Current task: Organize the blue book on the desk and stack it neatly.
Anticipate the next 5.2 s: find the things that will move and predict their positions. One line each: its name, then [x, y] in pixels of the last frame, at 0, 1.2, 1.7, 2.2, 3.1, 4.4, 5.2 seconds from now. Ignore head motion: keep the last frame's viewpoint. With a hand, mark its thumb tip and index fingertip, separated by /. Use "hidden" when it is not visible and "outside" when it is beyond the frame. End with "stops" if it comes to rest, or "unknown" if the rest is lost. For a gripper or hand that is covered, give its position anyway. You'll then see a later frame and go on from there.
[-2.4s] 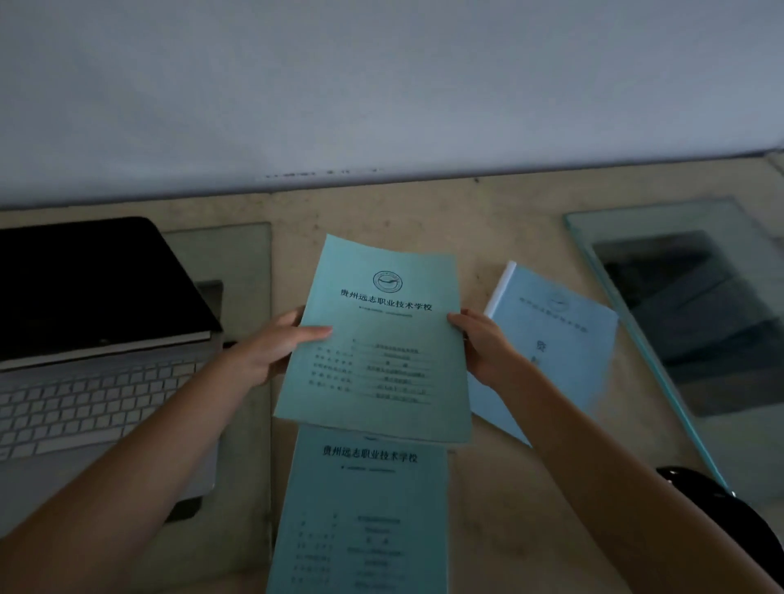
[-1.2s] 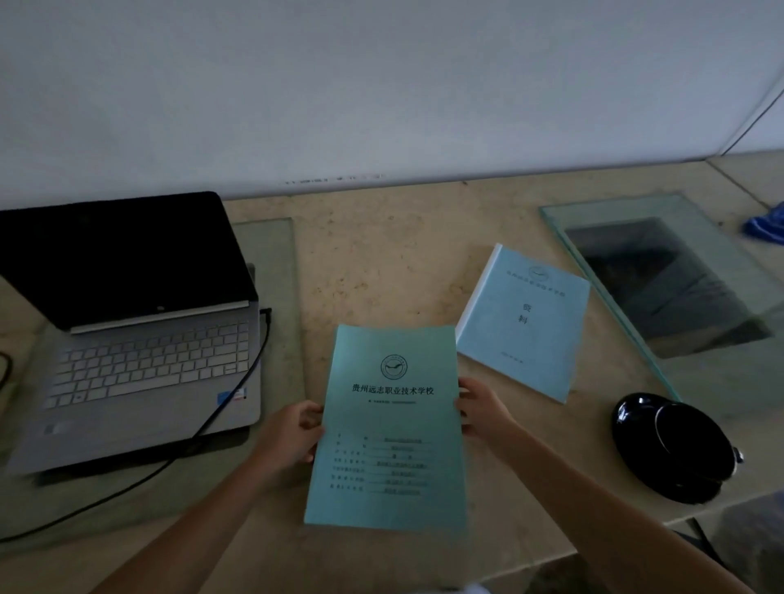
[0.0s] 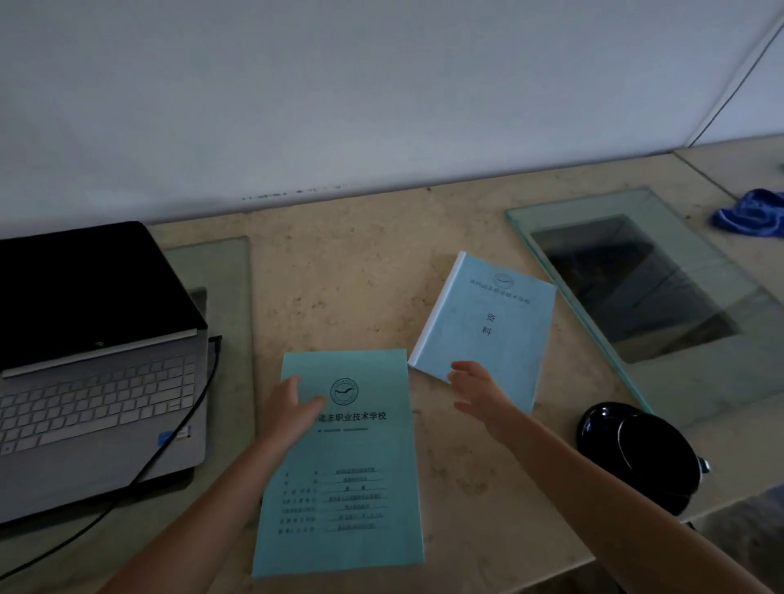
light blue book with white spine: [488, 328] [491, 322] [469, 319] [371, 386] [338, 461] [349, 463] [354, 339]
left hand: [324, 393]/[300, 373] [467, 303]/[452, 307] [478, 303]/[477, 304] [323, 365]/[326, 365] [277, 466]/[266, 455] [305, 432]/[293, 418] [279, 366]/[272, 321]
right hand: [451, 376]/[451, 366] [541, 336]/[543, 330] [506, 325]/[475, 337] [441, 386]/[430, 368] [420, 438]/[396, 428] [409, 438]/[396, 431] [412, 330]/[417, 307]

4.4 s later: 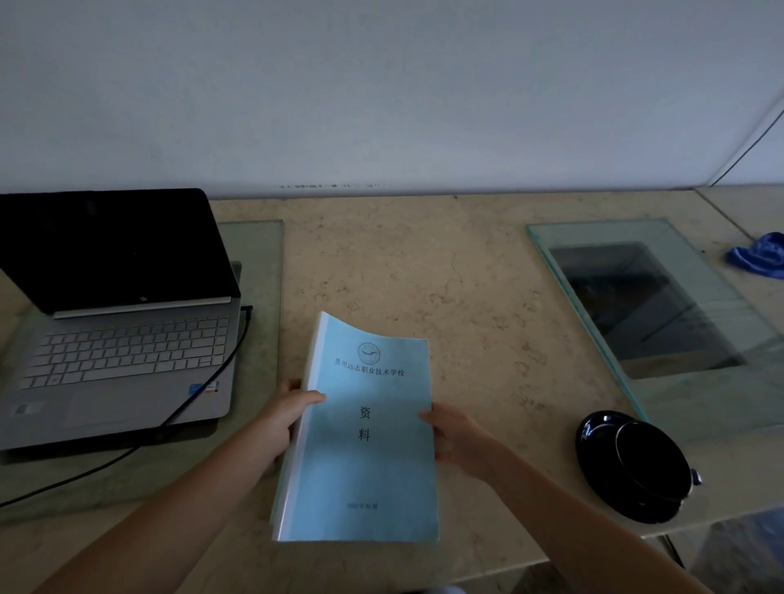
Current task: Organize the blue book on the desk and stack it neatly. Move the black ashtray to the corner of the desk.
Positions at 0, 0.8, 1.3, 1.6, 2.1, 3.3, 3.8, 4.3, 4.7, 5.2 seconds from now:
light blue book with white spine: [363, 432] [385, 314] [371, 328] [370, 328] [361, 302] [339, 245] [335, 239] [334, 231] stops
left hand: [325, 399]/[315, 386] [316, 328]/[316, 287] [312, 331]/[307, 307] [303, 349]/[307, 316] [298, 320]/[301, 305] [294, 225]/[300, 230] [298, 212]/[302, 221] [308, 235]/[306, 232] [355, 221]/[342, 194] [554, 327]/[548, 285]
right hand: [420, 417]/[408, 409] [436, 315]/[442, 295] [416, 328]/[417, 304] [435, 346]/[424, 324] [423, 306]/[415, 296] [377, 233]/[371, 238] [371, 227]/[368, 229] [370, 222]/[368, 224] [416, 218]/[434, 192] [630, 361]/[674, 332]

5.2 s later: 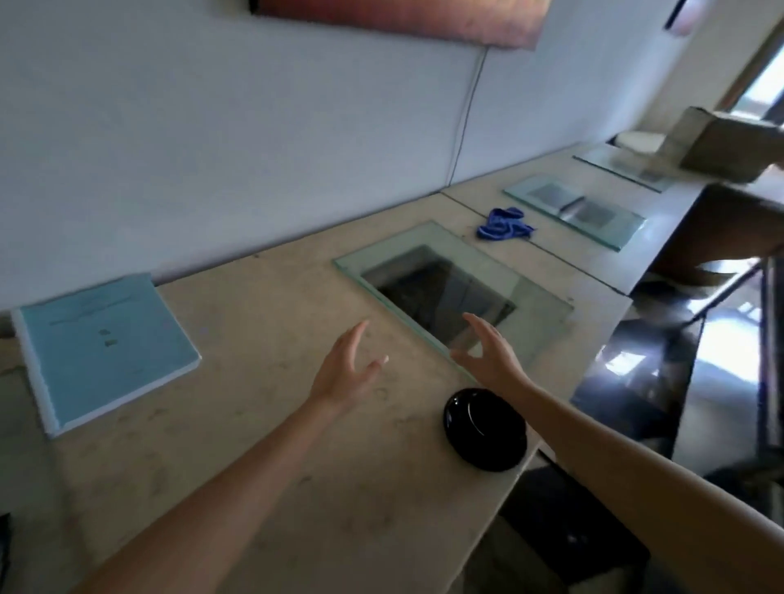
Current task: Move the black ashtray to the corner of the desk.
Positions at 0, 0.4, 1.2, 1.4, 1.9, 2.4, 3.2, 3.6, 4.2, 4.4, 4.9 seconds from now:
black round ashtray: [485, 429] [485, 429] [472, 438] [465, 440] [403, 477] outside outside hidden outside outside outside
left hand: [384, 356]/[364, 320] [460, 406]/[440, 388] [469, 422]/[451, 413] [460, 425]/[443, 417] [397, 476]/[389, 463] outside unknown
right hand: [449, 352]/[466, 315] [520, 393]/[524, 380] [497, 413]/[493, 404] [489, 413]/[487, 405] [419, 439]/[413, 430] outside unknown

